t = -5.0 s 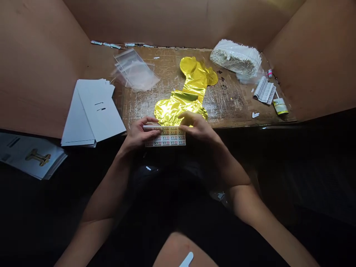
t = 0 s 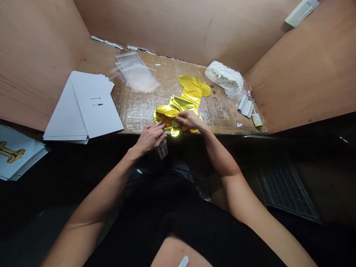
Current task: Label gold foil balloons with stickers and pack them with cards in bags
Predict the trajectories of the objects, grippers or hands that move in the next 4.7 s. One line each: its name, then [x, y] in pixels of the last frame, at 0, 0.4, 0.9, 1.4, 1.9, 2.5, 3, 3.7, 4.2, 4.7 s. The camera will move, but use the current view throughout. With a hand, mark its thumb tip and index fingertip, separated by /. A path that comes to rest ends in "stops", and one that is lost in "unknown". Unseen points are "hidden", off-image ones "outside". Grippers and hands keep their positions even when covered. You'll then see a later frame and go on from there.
sticker sheet: [162, 149] [165, 137] [165, 137] [167, 137] [167, 144] [168, 144] [174, 141] [164, 135] stops
gold foil balloon: [177, 114] [193, 88] [193, 88] [193, 88] [193, 88] [193, 88] hidden hidden hidden hidden
gold foil balloon: hidden [179, 116] [179, 116] [179, 116] [179, 116] [178, 113] [187, 87] stops
left hand: [164, 135]/[163, 139] [155, 120]/[154, 128] [158, 123]/[156, 130] [161, 123]/[158, 131] [167, 133]/[166, 136] [167, 134]/[167, 136] [167, 126]/[168, 131] [170, 133]/[168, 133] [168, 134]/[168, 134] [161, 138]/[164, 138]
right hand: [174, 119]/[180, 124] [209, 72]/[211, 82] [171, 131]/[169, 131] [172, 133]/[171, 130] [178, 120]/[178, 124] [175, 123]/[178, 126] [217, 83]/[216, 83] [167, 131]/[169, 135] [168, 132]/[169, 137] [175, 123]/[181, 125]

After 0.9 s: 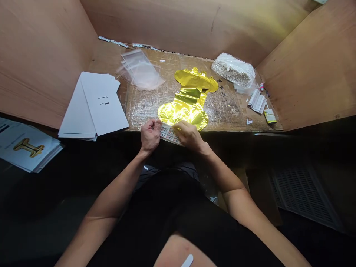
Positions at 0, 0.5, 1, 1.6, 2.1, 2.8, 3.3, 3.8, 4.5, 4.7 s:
sticker sheet: [169, 134] [171, 135] [171, 141] [172, 141] [178, 139] [168, 133] [168, 134] [170, 133] [175, 138] [171, 128]
gold foil balloon: [184, 112] [184, 112] [184, 112] [182, 110] [192, 82] [192, 82] [192, 82] [192, 82] hidden hidden
gold foil balloon: hidden hidden hidden hidden [182, 113] [182, 113] [182, 113] [180, 111] [201, 80] [189, 76]
left hand: [161, 120]/[161, 127] [164, 120]/[162, 128] [172, 131]/[170, 134] [171, 132]/[172, 134] [171, 124]/[172, 128] [174, 130]/[172, 131] [172, 132]/[172, 132] [166, 136]/[168, 136] [170, 130]/[170, 130] [161, 122]/[158, 122]
right hand: [175, 129]/[173, 129] [176, 131]/[175, 128] [182, 118]/[182, 121] [180, 120]/[183, 124] [224, 76]/[224, 77] [171, 129]/[173, 133] [172, 129]/[173, 135] [179, 120]/[186, 122] [219, 71]/[219, 75] [195, 94]/[194, 97]

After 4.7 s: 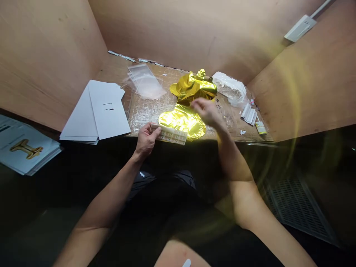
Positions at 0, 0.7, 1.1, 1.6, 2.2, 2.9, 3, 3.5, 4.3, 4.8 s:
sticker sheet: [171, 135] [171, 141] [171, 143] [171, 140] [174, 144] [170, 137] [169, 138] [169, 139] [172, 146] [173, 144]
gold foil balloon: [181, 120] [181, 120] [181, 120] [179, 121] [193, 104] [183, 100] [183, 100] [183, 100] hidden hidden
gold foil balloon: hidden hidden hidden hidden [186, 123] [186, 123] [186, 123] [179, 120] [194, 95] [190, 97]
left hand: [162, 129]/[159, 129] [166, 133]/[162, 133] [165, 134]/[163, 134] [167, 141]/[168, 143] [174, 144]/[176, 142] [165, 128]/[158, 129] [162, 128]/[157, 130] [166, 142]/[168, 143] [170, 141]/[174, 136] [165, 129]/[156, 140]
right hand: [194, 106]/[193, 108] [179, 138]/[176, 133] [184, 130]/[183, 133] [182, 126]/[185, 127] [208, 96]/[209, 99] [183, 137]/[178, 136] [182, 138]/[179, 138] [177, 129]/[178, 128] [215, 80]/[214, 86] [181, 138]/[184, 140]

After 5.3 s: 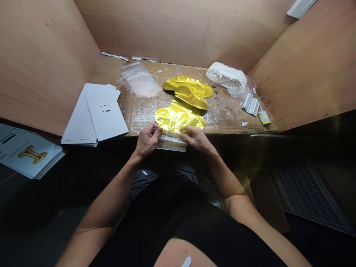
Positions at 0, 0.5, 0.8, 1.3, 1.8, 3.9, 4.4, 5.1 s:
sticker sheet: [172, 141] [169, 142] [168, 143] [168, 146] [177, 149] [174, 146] [169, 141] [169, 141]
left hand: [165, 128]/[160, 133] [162, 127]/[159, 132] [162, 128]/[158, 134] [167, 138]/[166, 142] [173, 141]/[171, 143] [171, 137]/[170, 140] [165, 127]/[160, 132] [163, 129]/[161, 134]
right hand: [180, 134]/[180, 135] [178, 137]/[176, 136] [175, 138]/[174, 139] [175, 126]/[178, 129] [176, 119]/[181, 123] unknown

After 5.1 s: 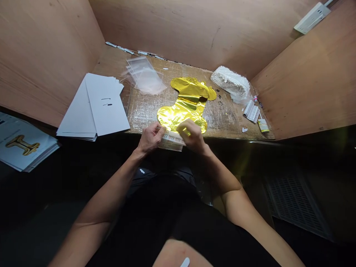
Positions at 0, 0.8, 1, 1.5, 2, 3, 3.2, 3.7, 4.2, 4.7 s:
gold foil balloon: [180, 116] [177, 117] [198, 90] [192, 88] [192, 88] hidden hidden hidden hidden hidden
gold foil balloon: hidden hidden [182, 119] [182, 119] [179, 115] [192, 87] stops
left hand: [167, 129]/[163, 134] [172, 138]/[171, 140] [173, 136]/[170, 139] [166, 126]/[163, 133] [167, 132]/[166, 136] [168, 130]/[166, 135] [165, 125]/[162, 134] [169, 131]/[170, 136] [169, 137]/[166, 125] [164, 138]/[168, 138]
right hand: [176, 127]/[176, 131] [178, 119]/[183, 122] [215, 87]/[216, 87] [170, 132]/[170, 135] [175, 125]/[180, 128] unknown

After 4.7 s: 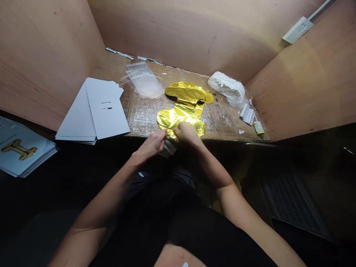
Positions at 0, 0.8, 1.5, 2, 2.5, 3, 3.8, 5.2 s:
sticker sheet: [168, 149] [173, 145] [174, 147] [173, 148] [168, 147] [177, 148] [172, 146] [171, 150]
gold foil balloon: [179, 118] [194, 100] [190, 96] [190, 96] [190, 96] [190, 96] hidden hidden
gold foil balloon: hidden [183, 124] [183, 124] [183, 124] [180, 120] [178, 121] [192, 94] [192, 94]
left hand: [164, 140]/[168, 141] [164, 135]/[163, 134] [170, 132]/[164, 136] [167, 131]/[163, 134] [167, 140]/[168, 141] [173, 142]/[172, 143] [171, 130]/[164, 132] [172, 140]/[176, 136]
right hand: [175, 128]/[179, 132] [211, 90]/[211, 91] [186, 138]/[186, 142] [183, 141]/[180, 142] [179, 129]/[181, 130] [181, 124]/[185, 129] [178, 136]/[177, 138] [185, 118]/[189, 123]

